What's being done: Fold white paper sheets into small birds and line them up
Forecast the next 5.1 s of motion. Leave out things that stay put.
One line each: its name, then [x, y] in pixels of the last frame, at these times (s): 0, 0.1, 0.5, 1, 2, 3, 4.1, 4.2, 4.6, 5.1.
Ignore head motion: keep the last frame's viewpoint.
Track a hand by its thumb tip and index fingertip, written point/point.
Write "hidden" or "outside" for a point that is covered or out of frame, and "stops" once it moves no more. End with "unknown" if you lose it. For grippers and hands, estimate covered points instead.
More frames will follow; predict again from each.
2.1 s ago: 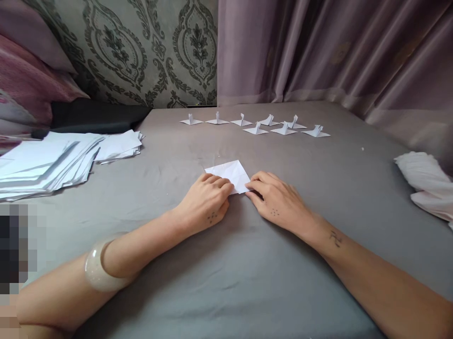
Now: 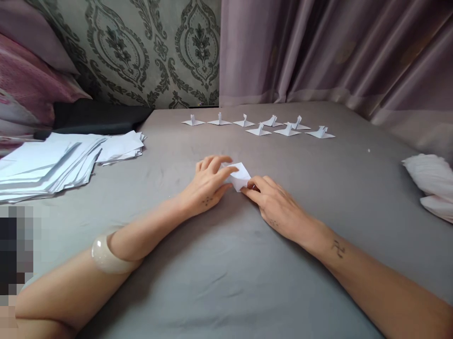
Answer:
left hand: [230, 183]/[237, 173] [233, 182]/[237, 169] [237, 192]/[243, 195] [234, 195]/[248, 194] [229, 179]/[233, 159] [243, 185]/[234, 189] [220, 186]/[224, 188] [218, 183]/[224, 187] [230, 179]/[233, 168] [238, 190]/[242, 192]
right hand: [254, 196]/[239, 192] [254, 197]/[240, 195] [261, 199]/[243, 201] [274, 200]/[260, 206] [257, 182]/[252, 182] [256, 187]/[257, 193] [261, 195]/[246, 196] [260, 195]/[245, 195] [258, 196]/[245, 194] [263, 199]/[251, 203]

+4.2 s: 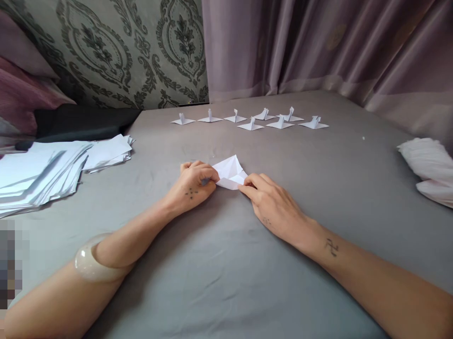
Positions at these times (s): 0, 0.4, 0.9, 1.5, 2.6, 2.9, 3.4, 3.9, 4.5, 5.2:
folded white paper: [230, 173] [230, 172] [235, 173] [237, 174] [232, 171] [234, 178] stops
left hand: [209, 183]/[216, 187] [221, 178]/[223, 167] [230, 189]/[235, 190] [235, 195]/[244, 191] [224, 183]/[229, 187] [232, 194]/[229, 197] [234, 194]/[237, 195] [233, 183]/[229, 185] [236, 198]/[235, 199] [235, 188]/[230, 191]
right hand: [253, 192]/[239, 194] [252, 193]/[238, 192] [256, 196]/[244, 201] [273, 191]/[264, 196] [256, 178]/[247, 183] [257, 190]/[255, 198] [252, 196]/[255, 201] [252, 187]/[252, 195] [256, 196]/[255, 201] [254, 190]/[255, 198]

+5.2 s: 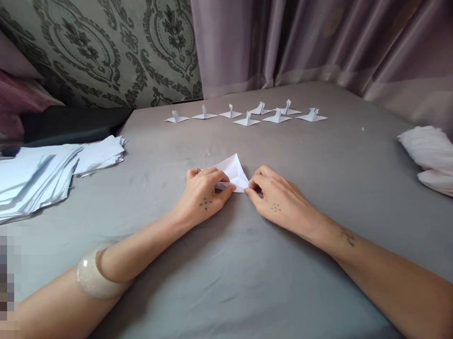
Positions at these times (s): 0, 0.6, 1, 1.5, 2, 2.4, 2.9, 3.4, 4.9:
left hand: [232, 186]/[228, 189] [232, 187]/[230, 187] [233, 187]/[230, 187] [221, 186]/[227, 188] [219, 181]/[227, 180] [231, 189]/[234, 190] [231, 199]/[244, 195] [231, 196]/[253, 194] [233, 185]/[225, 195]
right hand: [252, 188]/[253, 195] [267, 205]/[253, 211] [258, 198]/[246, 206] [258, 203]/[243, 205] [260, 204]/[243, 205] [261, 205]/[246, 210] [272, 207]/[261, 214] [271, 192]/[268, 198] [251, 184]/[251, 191]

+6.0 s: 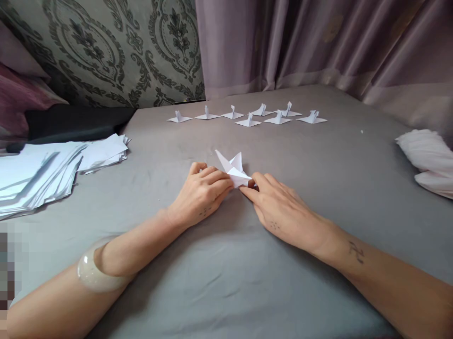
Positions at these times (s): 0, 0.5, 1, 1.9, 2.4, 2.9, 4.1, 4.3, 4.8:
folded white paper: [235, 170] [237, 172] [239, 172] [235, 173] [232, 166] [227, 171] [233, 172] [234, 171] [236, 180]
left hand: [232, 185]/[233, 186] [235, 193]/[239, 192] [233, 192]/[246, 190] [232, 182]/[239, 175] [215, 157]/[218, 163] [216, 165]/[220, 171] [229, 174]/[229, 169] [229, 173]/[229, 171] [236, 178]/[233, 181]

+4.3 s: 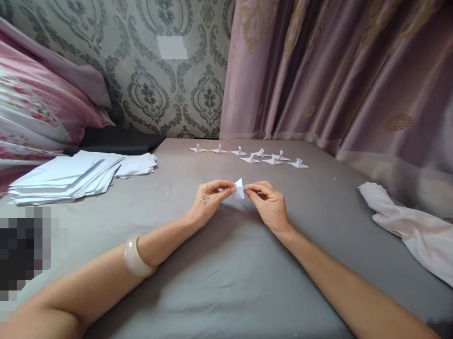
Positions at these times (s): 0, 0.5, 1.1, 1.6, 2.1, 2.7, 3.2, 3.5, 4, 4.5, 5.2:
folded white paper: [239, 189] [240, 195] [240, 197] [240, 202] [240, 196] [242, 195] [220, 175] [223, 176] [224, 195] stops
left hand: [236, 189]/[236, 189] [240, 193]/[238, 196] [241, 194]/[236, 186] [245, 203]/[241, 203] [243, 198]/[241, 200] [241, 193]/[241, 197] [217, 169]/[219, 179] [221, 179]/[220, 184] [212, 194]/[220, 194] [220, 193]/[222, 194] [220, 190]/[219, 195]
right hand: [246, 190]/[244, 188] [243, 194]/[241, 194] [243, 193]/[239, 191] [247, 188]/[247, 189] [243, 193]/[240, 193] [244, 175]/[242, 188] [220, 173]/[223, 178] [223, 176]/[224, 179] [234, 196]/[225, 197] [231, 193]/[227, 193] [230, 189]/[231, 195]

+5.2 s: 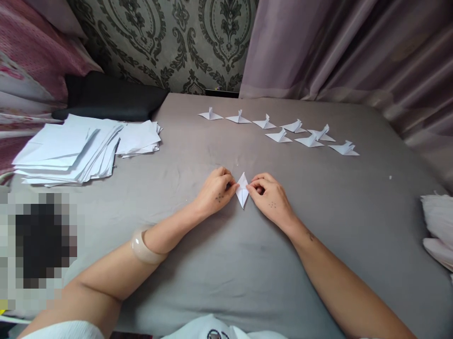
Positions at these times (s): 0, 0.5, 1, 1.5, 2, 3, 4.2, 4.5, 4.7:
folded white paper: [243, 191] [242, 190] [243, 190] [244, 190] [242, 190] [242, 190] [242, 184] [241, 182] [241, 187]
left hand: [237, 186]/[235, 189] [237, 186]/[234, 189] [238, 194]/[239, 194] [234, 201]/[238, 194] [229, 202]/[233, 202] [236, 188]/[236, 185] [237, 187]/[243, 185] [245, 188]/[243, 181] [240, 187]/[244, 187]
right hand: [249, 186]/[250, 193] [248, 187]/[250, 193] [251, 191]/[241, 188] [255, 187]/[241, 176] [258, 196]/[243, 187] [250, 188]/[248, 184] [246, 189]/[248, 173] [249, 185]/[248, 185] [252, 186]/[248, 184]

